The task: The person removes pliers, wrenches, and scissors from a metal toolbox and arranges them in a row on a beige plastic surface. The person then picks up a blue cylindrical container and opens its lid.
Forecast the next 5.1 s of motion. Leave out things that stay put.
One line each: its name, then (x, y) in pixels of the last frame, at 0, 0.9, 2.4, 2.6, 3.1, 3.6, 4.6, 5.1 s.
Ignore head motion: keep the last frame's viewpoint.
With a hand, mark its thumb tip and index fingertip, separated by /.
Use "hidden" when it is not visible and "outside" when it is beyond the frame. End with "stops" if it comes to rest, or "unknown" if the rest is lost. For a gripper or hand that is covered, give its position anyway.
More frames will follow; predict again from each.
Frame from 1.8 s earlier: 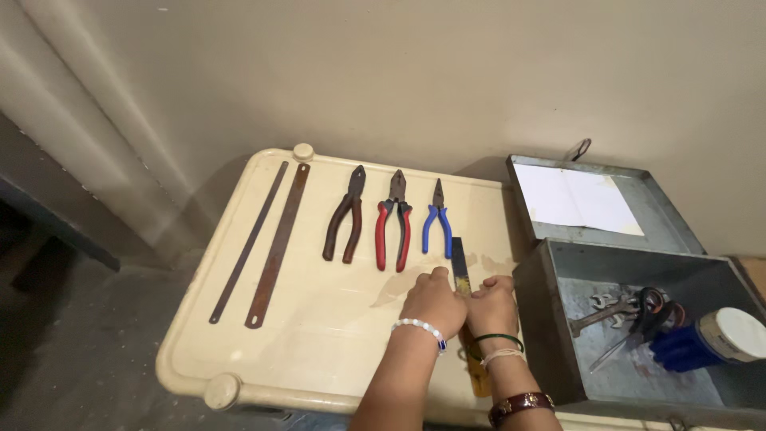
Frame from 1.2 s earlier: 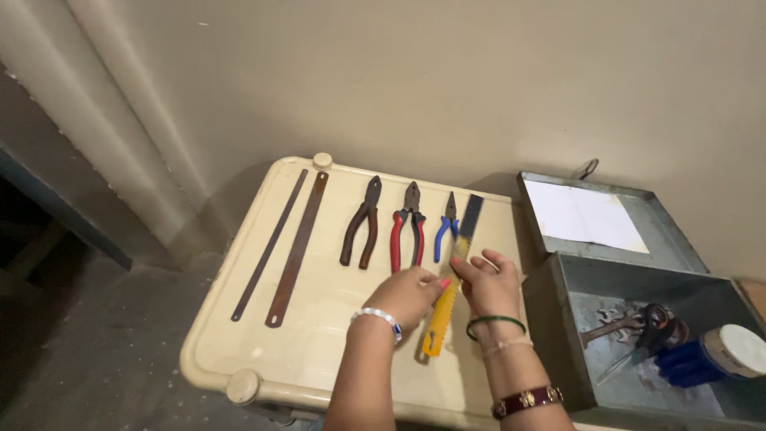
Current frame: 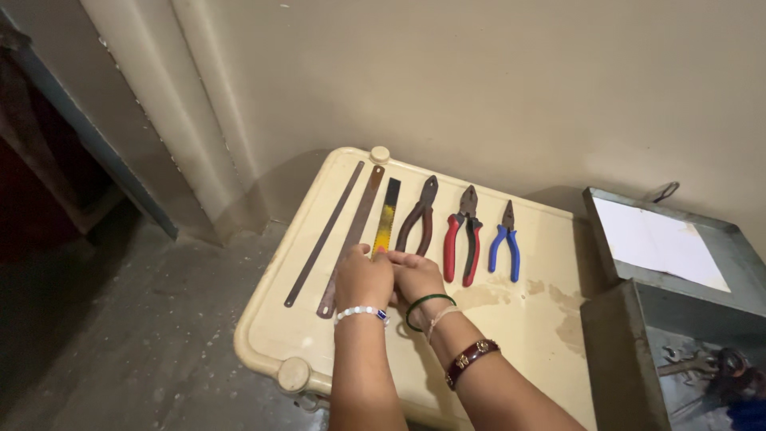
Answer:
yellow and black saw blade: (382, 239) (385, 231) (414, 232) stops
left hand: (379, 248)/(365, 247) (386, 248)/(372, 246) (666, 303)/(664, 291) (717, 336)/(720, 322) (718, 369)/(739, 337) (718, 373)/(746, 351) (698, 379)/(748, 352) (699, 381)/(751, 356)
right hand: (383, 263)/(380, 255) (388, 266)/(382, 277) (639, 317)/(641, 297) (681, 340)/(683, 327) (699, 372)/(692, 357) (646, 383)/(636, 361) (654, 356)/(649, 358) (657, 362)/(647, 344)

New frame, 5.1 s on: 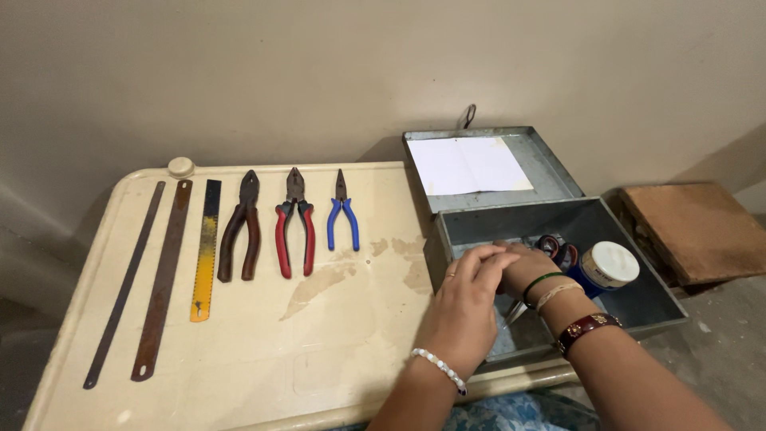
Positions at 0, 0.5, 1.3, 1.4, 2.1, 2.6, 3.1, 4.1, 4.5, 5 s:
grey metal toolbox: (541, 254) (541, 254) (541, 254) (541, 254) (541, 254) (541, 254) (541, 254) (519, 258) (519, 254) (508, 251)
dark rusty wrench: hidden hidden (484, 276) (477, 279) (480, 287) (518, 305) (489, 304) (448, 302) stops
scissors with black and red handles: (551, 263) (528, 271) (560, 286) stops
left hand: (482, 296)/(512, 257) (491, 293)/(509, 251) (464, 321)/(479, 312) (461, 330)/(475, 321) (476, 345)/(483, 332) (510, 338)/(503, 330) (488, 315)/(477, 321) (452, 227)/(411, 225) (416, 177)/(395, 200) (418, 179)/(392, 172)
right hand: (493, 277)/(485, 263) (519, 241)/(524, 225) (512, 311)/(513, 284) (538, 314)/(541, 292) (527, 317)/(521, 298) (532, 327)/(536, 306) (568, 319)/(566, 305) (604, 220)/(604, 212) (611, 222)/(615, 210) (608, 220)/(611, 208)

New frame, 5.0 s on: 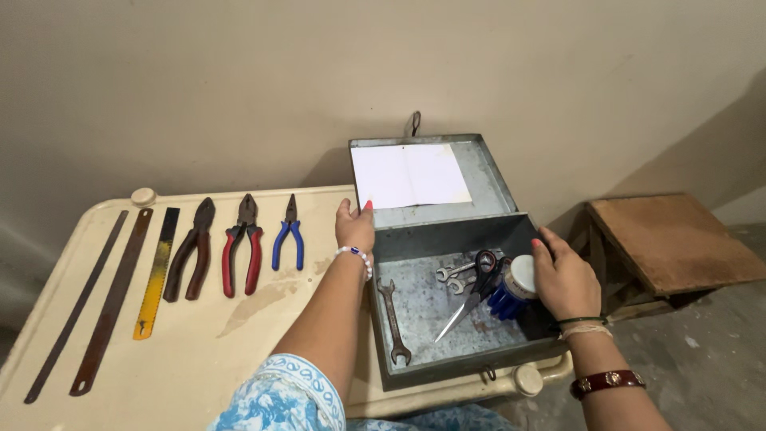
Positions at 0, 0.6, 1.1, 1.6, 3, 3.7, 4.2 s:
grey metal toolbox: (455, 273) (454, 276) (465, 275) (476, 297) (490, 298) (459, 291) (247, 331)
dark rusty wrench: (393, 321) (393, 321) (393, 321) (393, 321) hidden hidden (154, 346)
scissors with black and red handles: (473, 299) (473, 299) (473, 299) (473, 299) (473, 299) (430, 309) (239, 356)
blue cylindrical container with white lid: (515, 287) (515, 287) (515, 287) (515, 287) (533, 298) (502, 286) (324, 311)
left hand: (369, 206)/(348, 200) (344, 186)/(352, 180) (345, 196)/(356, 189) (353, 226)/(366, 207) (385, 312)/(379, 298) (322, 309)/(330, 287) (32, 360)/(91, 316)
right hand: (536, 242)/(544, 229) (552, 232)/(544, 227) (632, 230)/(592, 214) (666, 244)/(585, 226) (581, 289)/(580, 290) (560, 285)/(563, 275) (386, 311)/(393, 299)

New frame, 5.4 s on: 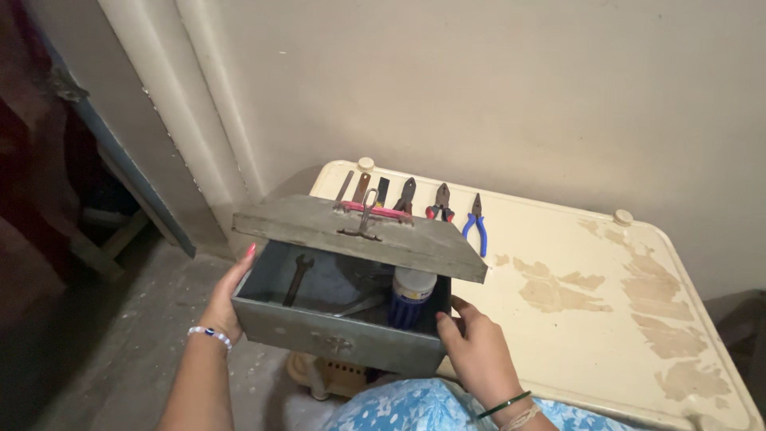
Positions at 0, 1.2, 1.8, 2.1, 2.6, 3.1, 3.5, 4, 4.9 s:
grey metal toolbox: (347, 290) (363, 260) (363, 269) (363, 271) (367, 275) (363, 269) (352, 263) stops
scissors with black and red handles: (381, 305) hidden (346, 278) stops
blue cylindrical container with white lid: (409, 297) (415, 281) (415, 281) (415, 281) (415, 281) (415, 281) (415, 281) (394, 278) (332, 240)
left hand: (245, 250)/(269, 252) (342, 230)/(318, 217) (415, 230)/(383, 208) (421, 236)/(392, 219) (419, 239)/(391, 219) (415, 234)/(388, 218) (388, 224)/(374, 213) (336, 217)/(333, 209) (290, 226)/(286, 217)
right hand: (439, 317)/(450, 301) (481, 161)/(477, 158) (448, 194)/(452, 164) (446, 198)/(449, 172) (449, 203)/(453, 186) (446, 205)/(451, 189) (419, 228)/(415, 216) (393, 290)/(380, 247) (320, 247)/(321, 215)

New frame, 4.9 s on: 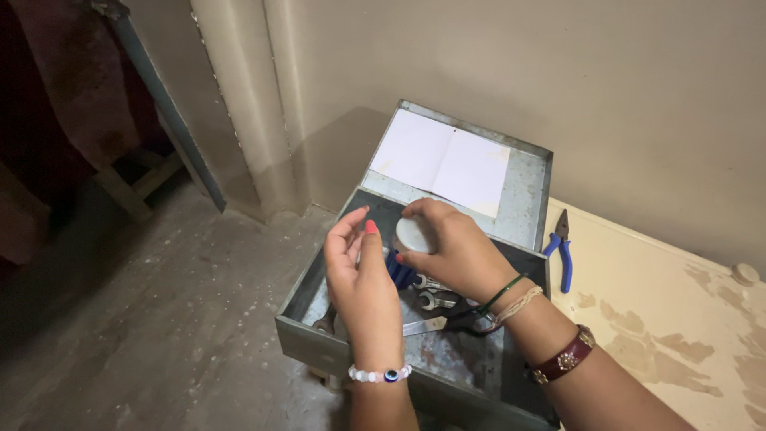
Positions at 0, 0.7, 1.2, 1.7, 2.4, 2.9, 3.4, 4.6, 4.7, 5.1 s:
dark rusty wrench: (328, 316) (328, 316) hidden hidden hidden (532, 183) (665, 285) (583, 285) (584, 283) (593, 264)
scissors with black and red handles: (445, 322) (445, 322) (453, 308) stops
left hand: (370, 226)/(363, 210) (410, 229)/(407, 211) (338, 238)/(336, 217) (341, 235)/(340, 219) (317, 246)/(297, 228) (521, 226)/(494, 197) (649, 333)/(648, 325) (584, 300)/(577, 291) (584, 299)/(574, 286) (588, 300)/(576, 277)
right hand: (400, 258)/(406, 214) (448, 338)/(432, 315) (362, 322)/(354, 298) (355, 318)/(352, 306) (350, 289)/(342, 279) (526, 206)/(512, 191) (668, 289)/(669, 278) (575, 320)/(577, 292) (575, 318)/(577, 290) (587, 296)/(591, 271)

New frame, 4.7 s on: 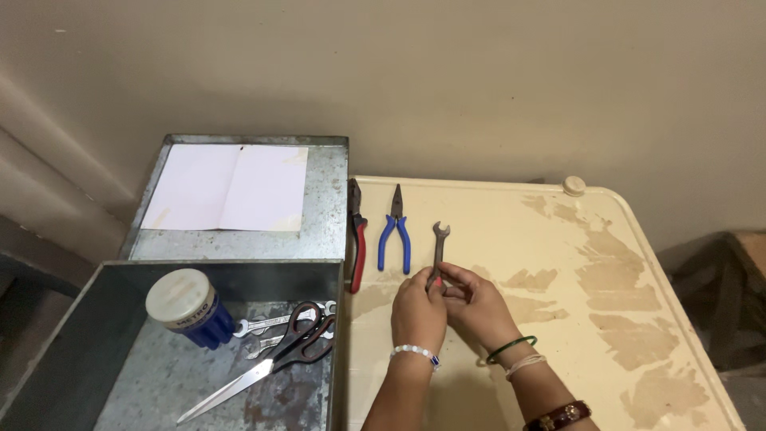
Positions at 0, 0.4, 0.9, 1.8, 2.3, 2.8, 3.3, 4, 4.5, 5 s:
dark rusty wrench: (438, 260) (440, 238) (435, 223) (429, 232) stops
silver wrench: (279, 342) (279, 342) (279, 342) (279, 342) (279, 342) hidden hidden hidden (306, 245) (425, 224)
left hand: (435, 280)/(429, 268) (440, 279)/(429, 257) (433, 281)/(429, 255) (433, 250)/(431, 221) (390, 243)/(384, 226) (251, 277)/(260, 255) (244, 281)/(259, 256) (250, 278)/(261, 253) (255, 250)/(265, 232) (423, 260)/(419, 256)
right hand: (438, 299)/(438, 268) (442, 274)/(442, 245) (439, 260)/(438, 235) (444, 220)/(447, 206) (408, 228)/(401, 213) (287, 302)/(284, 293) (298, 318)/(306, 307) (293, 332)/(307, 322) (321, 239)/(323, 229) (447, 226)/(440, 204)

